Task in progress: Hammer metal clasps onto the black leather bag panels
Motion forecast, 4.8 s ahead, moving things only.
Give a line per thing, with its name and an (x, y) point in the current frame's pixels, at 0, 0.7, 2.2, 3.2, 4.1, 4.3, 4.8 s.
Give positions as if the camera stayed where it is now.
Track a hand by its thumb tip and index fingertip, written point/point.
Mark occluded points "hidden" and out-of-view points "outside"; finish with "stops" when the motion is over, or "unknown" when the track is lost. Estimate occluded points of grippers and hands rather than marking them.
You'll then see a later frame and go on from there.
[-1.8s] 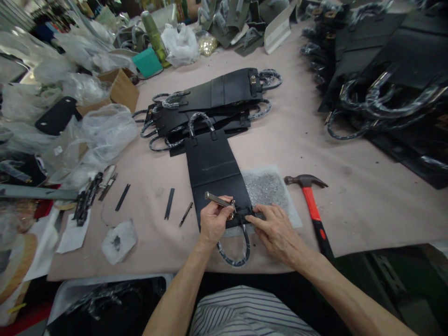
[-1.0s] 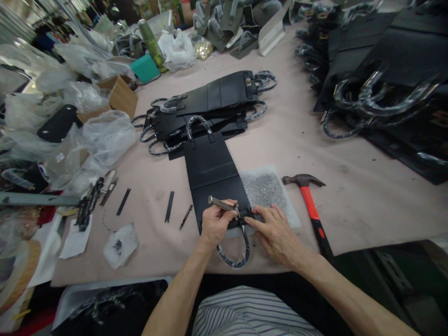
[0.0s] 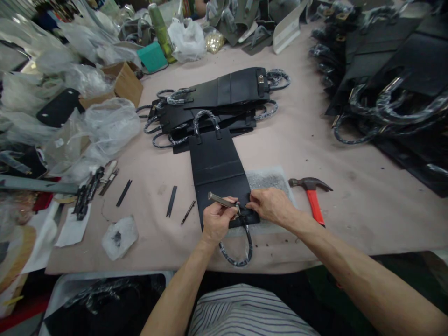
silver two-pronged punch tool: (223, 201) (222, 200) (228, 202) (233, 203) (233, 199) (233, 200) (235, 202)
left hand: (237, 208)/(235, 203) (237, 208)/(235, 204) (242, 210)/(240, 205) (243, 210)/(243, 207) stops
right hand: (249, 203)/(254, 204) (248, 202)/(254, 202) (251, 201)/(250, 196) (251, 201)/(250, 196) (272, 237)/(258, 225) (265, 232)/(250, 220) (265, 230)/(249, 218)

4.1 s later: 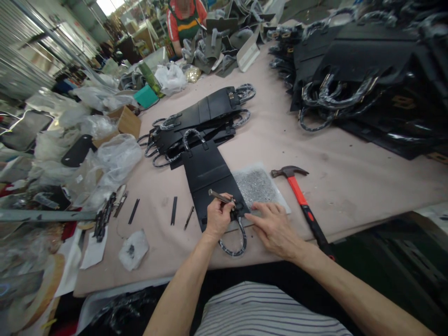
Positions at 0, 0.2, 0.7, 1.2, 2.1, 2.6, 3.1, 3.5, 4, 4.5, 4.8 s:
claw hammer with red and black handle: (301, 197) (301, 197) (301, 197) (301, 197) (301, 200) (269, 201) (308, 187) (300, 188) (301, 196) stops
silver two-pronged punch tool: (221, 197) (218, 199) (218, 199) (225, 203) (223, 209) (223, 212) (224, 211) (223, 217) (221, 212) (155, 208) (146, 224)
left hand: (232, 203)/(231, 201) (231, 204)/(231, 201) (232, 205)/(233, 202) (234, 207)/(235, 204) (236, 208)/(239, 204) (236, 208)/(240, 206) (237, 209)/(240, 207) (237, 210)/(240, 207) (236, 207)/(239, 204) (170, 212)/(171, 221) (179, 222)/(181, 219)
right hand: (259, 223)/(247, 216) (254, 221)/(240, 213) (254, 219)/(240, 212) (256, 222)/(240, 213) (290, 208)/(294, 208) (273, 221)/(295, 228) (295, 216)/(303, 223) (305, 197)/(315, 211) (242, 215)/(234, 206) (243, 215)/(237, 207) (234, 213)/(232, 211)

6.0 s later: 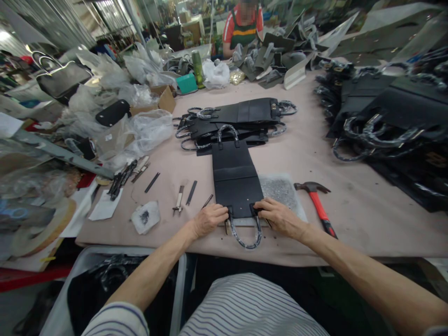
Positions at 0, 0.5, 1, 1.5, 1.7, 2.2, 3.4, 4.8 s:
flat dark notched chisel: (191, 193) (191, 193) (191, 189) (194, 189) (193, 189) (192, 193) (194, 202) (228, 200)
left hand: (223, 217)/(229, 219) (221, 217)/(231, 214) (192, 197)/(192, 197) (191, 200)/(191, 197) (193, 198)/(190, 197) (198, 199)/(194, 193) (200, 205)/(199, 203) (234, 205)/(234, 202)
right hand: (265, 215)/(258, 220) (262, 213)/(252, 211) (255, 213)/(250, 210) (250, 220)/(243, 217) (248, 224)/(241, 218) (247, 222)/(240, 215) (249, 220)/(239, 214) (254, 208)/(253, 200)

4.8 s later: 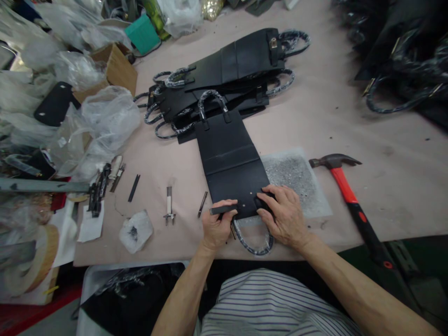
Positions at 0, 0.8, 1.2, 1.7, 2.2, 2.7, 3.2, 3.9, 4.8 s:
claw hammer with red and black handle: (347, 192) (347, 192) (347, 192) (347, 192) (347, 192) (347, 192) (331, 206) (290, 242) (344, 191)
flat dark notched chisel: (223, 209) (228, 209) (229, 208) (231, 209) (232, 210) (238, 206) stops
left hand: (234, 209)/(233, 206) (236, 209)/(236, 205) (237, 209)/(237, 205) (239, 211)/(239, 207) (238, 210)/(240, 207) (240, 210)/(244, 207) stops
right hand: (260, 209)/(257, 196) (258, 209)/(256, 196) (258, 209)/(257, 196) (258, 209)/(257, 197) (259, 209)/(257, 197) (317, 202)/(321, 189) unknown

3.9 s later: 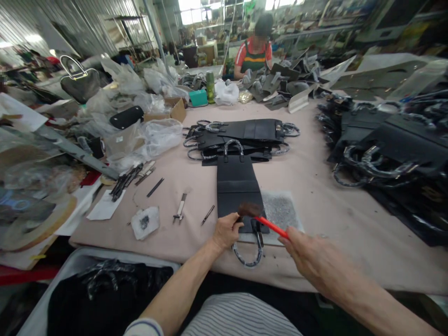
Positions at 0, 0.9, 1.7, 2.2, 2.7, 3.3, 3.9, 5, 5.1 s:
claw hammer with red and black handle: (275, 229) (319, 228) (318, 233) stops
flat dark notched chisel: (239, 218) (240, 218) (237, 218) (237, 219) (234, 218) (229, 212) (233, 215) (238, 220) (238, 220)
right hand: (290, 237)/(299, 247) (313, 228)/(314, 232) (253, 226)/(252, 218) (252, 226)/(251, 218) (253, 226)/(251, 218) (252, 226)/(251, 220) (251, 230)/(247, 227) (255, 228)/(256, 226) (255, 228)/(255, 225)

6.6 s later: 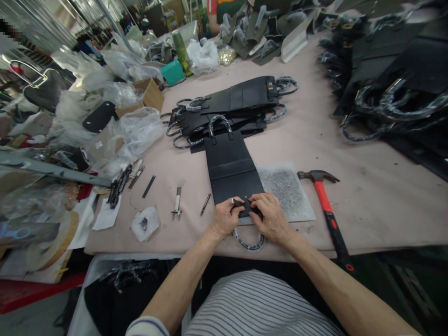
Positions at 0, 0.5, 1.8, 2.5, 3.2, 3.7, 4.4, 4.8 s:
flat dark notched chisel: (237, 203) (220, 202) (226, 205) (226, 206) (226, 206) (226, 206) (233, 205) (233, 205)
left hand: (241, 207)/(245, 204) (228, 204)/(230, 202) (232, 206)/(234, 204) (233, 206)/(233, 203) (233, 206)/(233, 203) (233, 206)/(233, 203) (238, 207)/(240, 204) (239, 206)/(241, 204)

